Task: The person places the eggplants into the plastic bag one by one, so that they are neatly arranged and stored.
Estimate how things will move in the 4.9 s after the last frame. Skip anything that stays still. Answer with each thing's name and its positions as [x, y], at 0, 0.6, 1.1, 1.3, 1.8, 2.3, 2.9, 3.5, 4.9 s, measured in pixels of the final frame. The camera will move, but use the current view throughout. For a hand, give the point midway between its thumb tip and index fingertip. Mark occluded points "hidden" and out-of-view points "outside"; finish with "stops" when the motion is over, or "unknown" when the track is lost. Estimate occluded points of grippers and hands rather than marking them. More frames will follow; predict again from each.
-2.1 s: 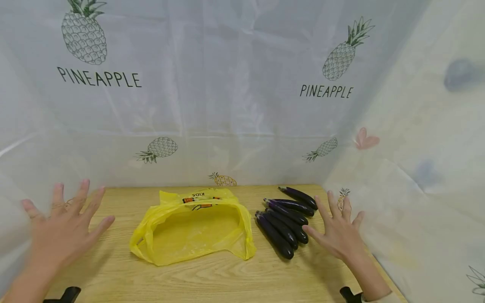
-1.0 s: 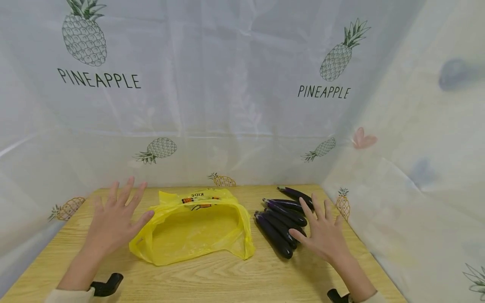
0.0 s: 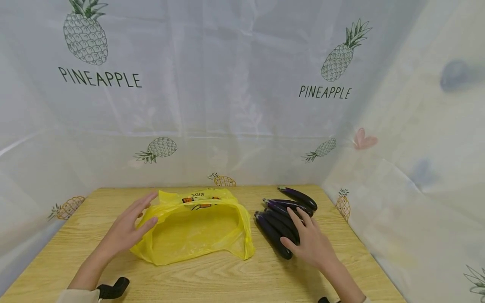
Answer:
dark purple eggplant: [274, 237] [274, 237] [274, 237] [274, 237] [274, 237] [272, 237] [269, 237] [268, 236] [265, 222]
left hand: [155, 208] [152, 214] [152, 217] [152, 217] [154, 219] [155, 220] [152, 222] [153, 221] [157, 210]
right hand: [287, 226] [282, 232] [280, 235] [280, 237] [277, 241] [276, 247] [274, 247] [273, 248] [272, 235]

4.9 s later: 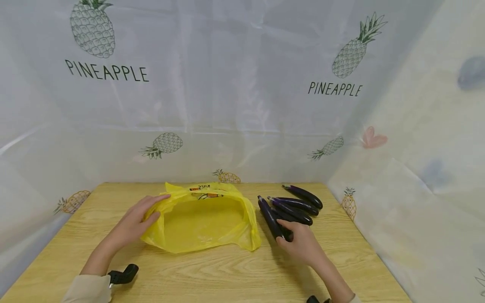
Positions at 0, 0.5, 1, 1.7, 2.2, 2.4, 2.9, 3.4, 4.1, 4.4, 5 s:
dark purple eggplant: [271, 221] [258, 219] [244, 219] [236, 213] [236, 208] [236, 206] [236, 203] [236, 203] [234, 202] stops
right hand: [278, 233] [265, 230] [250, 228] [240, 222] [238, 214] [238, 211] [239, 210] stops

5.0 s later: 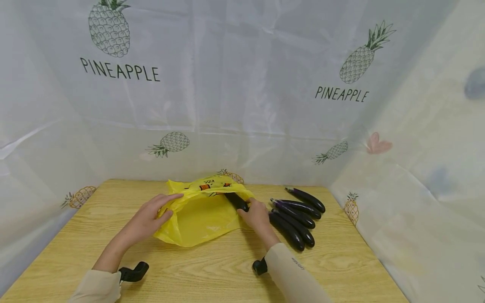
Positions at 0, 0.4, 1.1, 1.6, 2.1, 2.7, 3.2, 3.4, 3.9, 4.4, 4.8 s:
right hand: [242, 208] [242, 209] [248, 207] [266, 214] [289, 228] [294, 237] [292, 241] [293, 243] [292, 243] [292, 242] [294, 237]

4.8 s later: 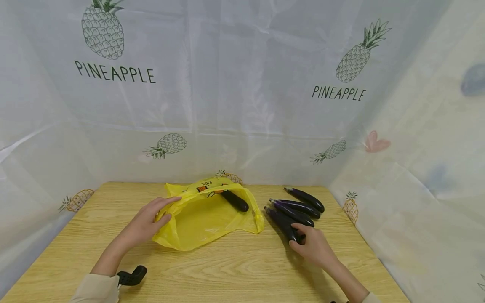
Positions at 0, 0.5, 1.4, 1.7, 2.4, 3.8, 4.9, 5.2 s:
dark purple eggplant: [283, 226] [279, 220] [257, 214] [253, 213] [241, 208] [231, 205] stops
right hand: [292, 237] [290, 233] [266, 226] [260, 224] [249, 218] [234, 211] stops

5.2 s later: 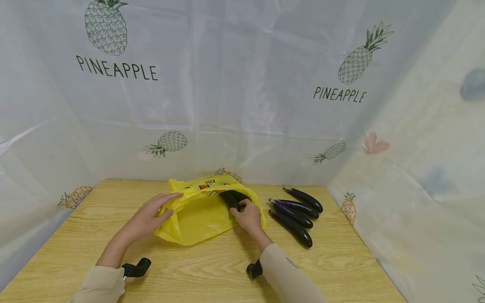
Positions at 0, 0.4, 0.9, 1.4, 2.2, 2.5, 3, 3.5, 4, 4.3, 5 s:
right hand: [236, 209] [235, 210] [235, 208] [235, 209] [242, 208] [255, 208] [282, 216] [301, 229] [305, 236] stops

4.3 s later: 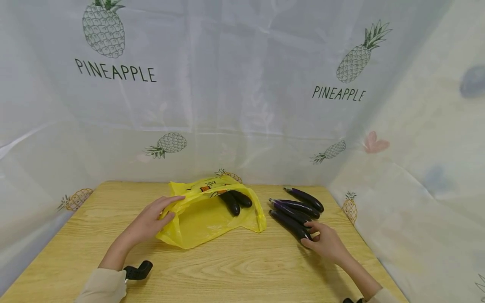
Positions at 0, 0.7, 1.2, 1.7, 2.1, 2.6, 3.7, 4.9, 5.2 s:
dark purple eggplant: [292, 226] [292, 226] [291, 226] [291, 225] [290, 224] [290, 223] [259, 214] [227, 210] [223, 206]
right hand: [305, 237] [307, 239] [307, 240] [306, 239] [305, 239] [304, 237] [275, 227] [237, 220] [233, 216]

